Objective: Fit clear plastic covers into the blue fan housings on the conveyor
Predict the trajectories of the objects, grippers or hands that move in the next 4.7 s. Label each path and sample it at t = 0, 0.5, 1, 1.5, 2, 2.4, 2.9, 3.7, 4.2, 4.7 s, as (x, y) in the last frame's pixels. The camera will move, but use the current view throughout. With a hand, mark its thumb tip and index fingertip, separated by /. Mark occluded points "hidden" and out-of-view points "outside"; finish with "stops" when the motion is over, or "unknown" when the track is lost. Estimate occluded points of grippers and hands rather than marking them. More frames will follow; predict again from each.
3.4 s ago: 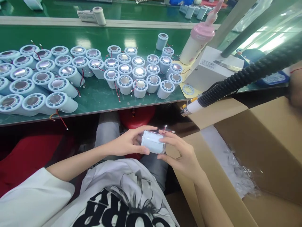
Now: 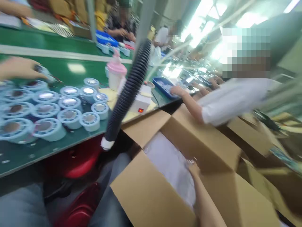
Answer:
light blue fan housing: outside outside outside outside (40, 222) outside outside outside outside outside
clear plastic cover: hidden hidden hidden (75, 184) (68, 208) (68, 214) outside outside outside outside

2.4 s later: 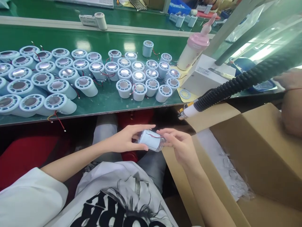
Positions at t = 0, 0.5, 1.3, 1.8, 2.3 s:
light blue fan housing: (151, 140) (149, 145) (150, 148) (150, 149) (148, 147)
clear plastic cover: (157, 142) (155, 146) (157, 149) (158, 150) (155, 148)
left hand: (149, 149)/(155, 128) (145, 157)/(154, 131) (142, 162)/(156, 135) (141, 163)/(156, 137) (143, 159)/(153, 135)
right hand: (164, 133)/(164, 139) (153, 158)/(155, 140) (160, 146)/(157, 140) (160, 134)/(152, 145) (159, 143)/(156, 136)

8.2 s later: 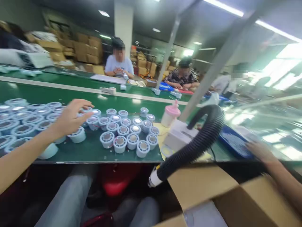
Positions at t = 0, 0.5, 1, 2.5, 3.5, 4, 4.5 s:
light blue fan housing: (123, 115) (119, 117) (115, 120) (110, 217) outside outside outside
clear plastic cover: hidden hidden hidden (117, 222) outside outside outside
left hand: (91, 111)/(94, 108) (128, 110)/(127, 110) (114, 113)/(117, 120) outside/(123, 197) outside/(117, 206) outside/(115, 209) outside/(114, 207)

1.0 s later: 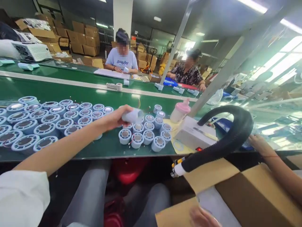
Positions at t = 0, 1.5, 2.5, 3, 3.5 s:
light blue fan housing: (132, 116) (145, 201) (144, 209) (144, 213) (143, 210)
clear plastic cover: hidden (151, 204) (151, 213) (152, 217) (150, 214)
left hand: (135, 110)/(136, 117) (141, 224)/(152, 184) outside/(151, 192) outside/(151, 194) outside/(148, 192)
right hand: (204, 182)/(198, 165) (150, 224)/(153, 198) (154, 205)/(154, 200) (156, 194)/(146, 214) (155, 202)/(152, 200)

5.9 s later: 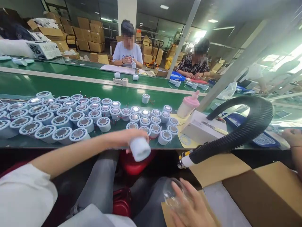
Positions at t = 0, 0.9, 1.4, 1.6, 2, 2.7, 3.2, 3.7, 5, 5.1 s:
light blue fan housing: (140, 149) (151, 184) (152, 185) (153, 189) (152, 194) (152, 197) (152, 200) (152, 195) (154, 105) (154, 101)
clear plastic cover: hidden (158, 189) (159, 190) (159, 193) (159, 197) (159, 202) (159, 203) (156, 198) hidden hidden
left hand: (148, 131)/(147, 140) (149, 202)/(159, 175) (150, 201)/(159, 173) (148, 207)/(160, 174) (145, 215)/(160, 179) (141, 216)/(159, 182) (141, 218)/(159, 186) (146, 209)/(156, 178) unknown

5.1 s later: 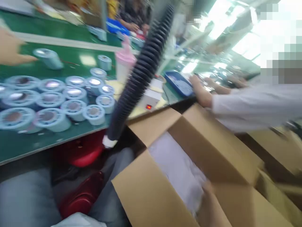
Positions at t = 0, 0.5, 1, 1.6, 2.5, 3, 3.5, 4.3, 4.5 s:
clear plastic cover: hidden hidden hidden (80, 200) (71, 205) (68, 216) (66, 217) outside outside

